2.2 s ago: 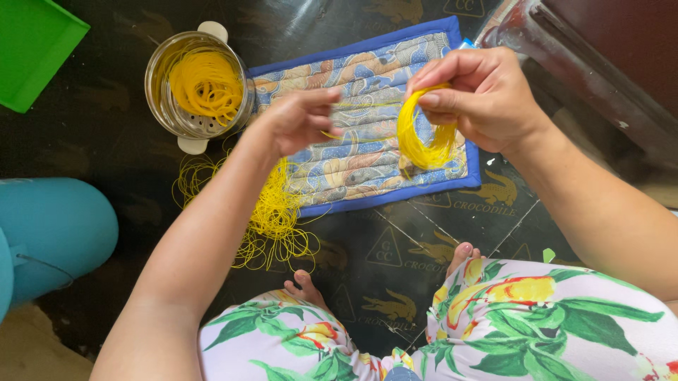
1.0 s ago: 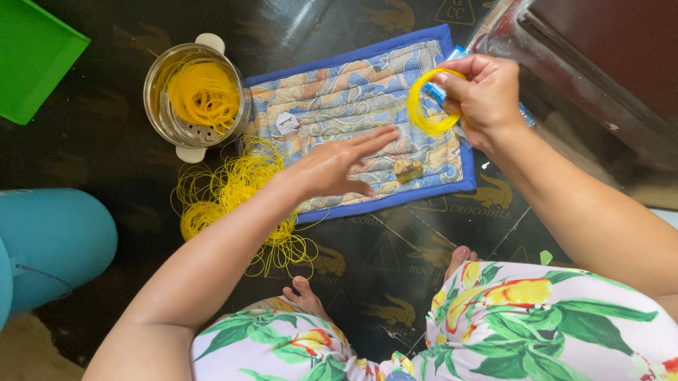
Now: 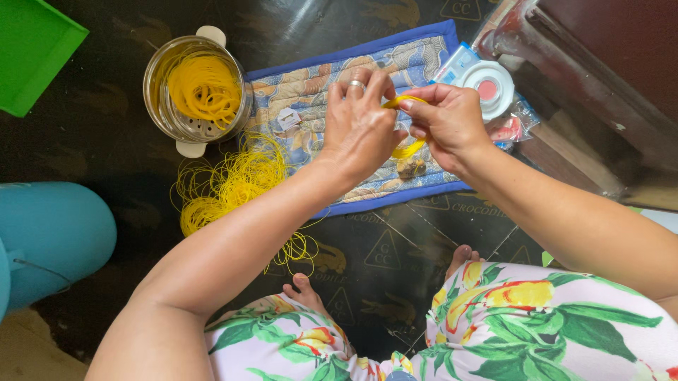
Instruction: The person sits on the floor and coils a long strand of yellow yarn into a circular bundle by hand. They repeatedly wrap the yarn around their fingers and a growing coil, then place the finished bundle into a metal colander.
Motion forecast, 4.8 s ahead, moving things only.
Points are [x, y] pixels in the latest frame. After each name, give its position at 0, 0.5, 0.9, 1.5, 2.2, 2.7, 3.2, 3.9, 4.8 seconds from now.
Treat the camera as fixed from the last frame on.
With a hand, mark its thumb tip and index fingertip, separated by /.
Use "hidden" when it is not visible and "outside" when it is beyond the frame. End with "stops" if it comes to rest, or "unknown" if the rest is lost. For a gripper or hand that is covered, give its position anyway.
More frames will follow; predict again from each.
coil of yellow yarn: [406, 127] [405, 133] [404, 140] [424, 115] [437, 101] [411, 121] [405, 140] [402, 148] [433, 98]
left hand: [402, 133]/[392, 118] [388, 102]/[383, 99] [387, 103]/[392, 118] [300, 142]/[298, 132] [313, 105]/[319, 90] [406, 129]/[398, 111] [393, 117]/[391, 113] [386, 130]/[391, 133] [321, 112]/[321, 103]
right hand: [406, 100]/[406, 98] [402, 110]/[398, 104] [404, 119]/[401, 112] [431, 83]/[428, 75] [443, 73]/[445, 70] [409, 97]/[409, 94] [399, 116]/[395, 109] [399, 127]/[401, 123] [442, 70]/[447, 67]

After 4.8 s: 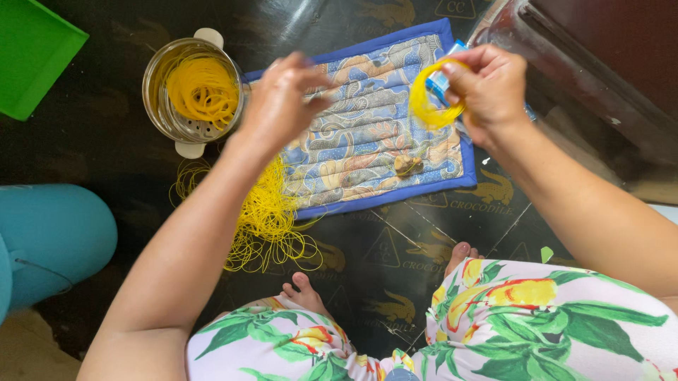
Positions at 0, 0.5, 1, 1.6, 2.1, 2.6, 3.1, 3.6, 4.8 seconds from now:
coil of yellow yarn: [438, 94] [409, 113] [401, 137] [401, 147] [490, 47] [434, 102] [406, 131] [397, 145] [436, 94]
left hand: [324, 108]/[324, 99] [414, 116]/[409, 105] [380, 95]/[381, 97] [384, 126]/[386, 138] [313, 161]/[318, 159] [351, 129]/[345, 104] [398, 128]/[397, 124] [379, 101]/[380, 107] [313, 131]/[317, 118]
right hand: [447, 65]/[452, 62] [411, 88]/[415, 84] [397, 115]/[394, 105] [399, 120]/[391, 111] [511, 15]/[507, 11] [442, 77]/[438, 70] [402, 107]/[397, 98] [396, 125]/[387, 106] [445, 71]/[440, 61]

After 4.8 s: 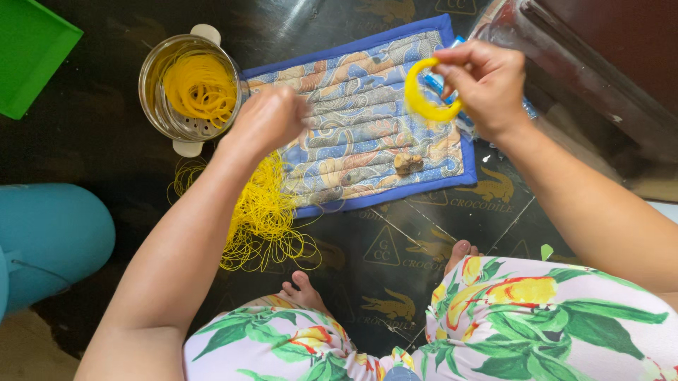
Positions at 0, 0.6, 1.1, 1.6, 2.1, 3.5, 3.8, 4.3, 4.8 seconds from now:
coil of yellow yarn: [433, 91] [401, 125] [400, 142] [402, 144] [473, 57] [399, 140] [412, 128] outside [399, 90]
left hand: [310, 129]/[313, 116] [396, 116]/[394, 109] [382, 105]/[381, 101] [379, 127]/[380, 126] [313, 173]/[312, 172] [380, 102]/[384, 112] [362, 118]/[357, 117] [312, 200]/[302, 186] [406, 90]/[394, 82]
right hand: [442, 67]/[437, 57] [402, 102]/[395, 90] [395, 119]/[394, 109] [398, 121]/[391, 111] [480, 37]/[478, 27] [398, 116]/[385, 100] [414, 97]/[402, 86] outside [404, 66]/[394, 56]

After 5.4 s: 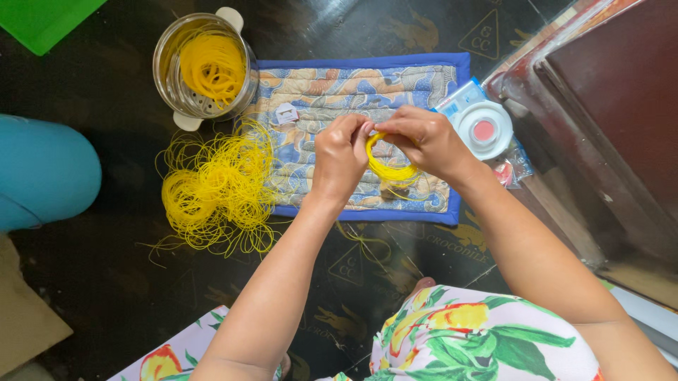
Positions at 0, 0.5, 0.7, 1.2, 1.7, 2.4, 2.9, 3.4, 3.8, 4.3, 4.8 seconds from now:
coil of yellow yarn: [393, 155] [406, 144] [467, 102] [438, 118] [406, 149] [404, 163] [405, 165] [404, 171] [444, 123] [424, 130] [411, 144]
left hand: [370, 123]/[370, 121] [384, 155]/[383, 159] [374, 181]/[372, 184] [374, 157]/[371, 147] [400, 158]/[400, 138] [393, 136]/[392, 130] [384, 138]/[382, 136] [390, 139]/[397, 149] [362, 190]/[360, 191] [395, 134]/[393, 122] [402, 133]/[406, 129]
right hand: [387, 139]/[378, 123] [414, 117]/[407, 109] [478, 68]/[474, 68] [456, 95]/[450, 89] [412, 120]/[409, 113] [404, 135]/[394, 125] [400, 145]/[402, 137] [406, 152]/[395, 141] [455, 99]/[455, 95] [435, 108]/[433, 100] [416, 124]/[410, 113]

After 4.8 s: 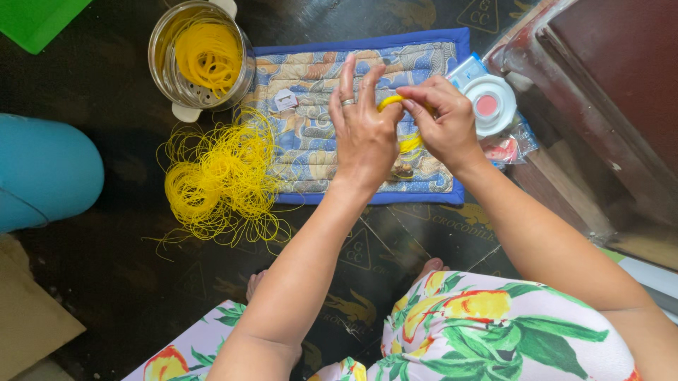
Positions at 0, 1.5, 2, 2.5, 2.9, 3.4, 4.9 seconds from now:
coil of yellow yarn: [404, 124] [461, 84] [417, 108] [415, 131] [400, 142] [424, 117] [405, 139]
left hand: [394, 114]/[398, 109] [325, 155]/[325, 148] [419, 111]/[412, 98] [404, 115]/[405, 112] [389, 104]/[395, 106] [356, 143]/[356, 144] [391, 103]/[392, 96]
right hand: [408, 104]/[401, 92] [468, 64]/[465, 53] [428, 89]/[422, 77] [418, 107]/[404, 93] [408, 123]/[397, 102] [436, 92]/[428, 84] [407, 118]/[405, 98]

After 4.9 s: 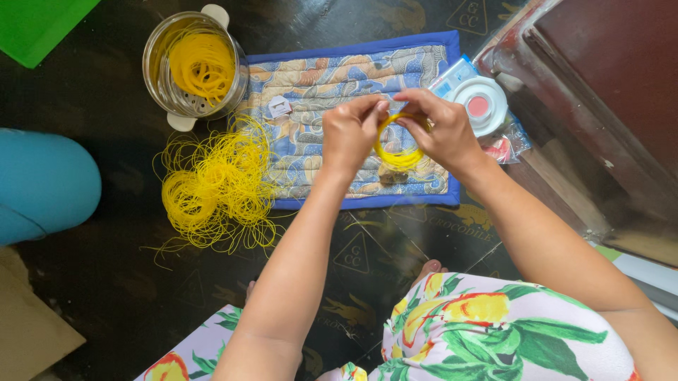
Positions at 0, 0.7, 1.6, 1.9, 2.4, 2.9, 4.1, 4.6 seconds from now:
coil of yellow yarn: [400, 140] [459, 85] [405, 136] [402, 140] [452, 92] [410, 118] [440, 99] [407, 114]
left hand: [385, 104]/[386, 97] [331, 165]/[321, 148] [386, 101]/[386, 97] [390, 104]/[395, 107] [344, 157]/[342, 155] [407, 122]/[398, 112] [363, 153]/[361, 149] [397, 111]/[390, 103]
right hand: [401, 119]/[398, 99] [471, 63]/[470, 57] [404, 122]/[398, 109] [404, 122]/[393, 107] [463, 73]/[458, 64] [422, 98]/[412, 89] [442, 82]/[439, 71] [421, 95]/[416, 84]

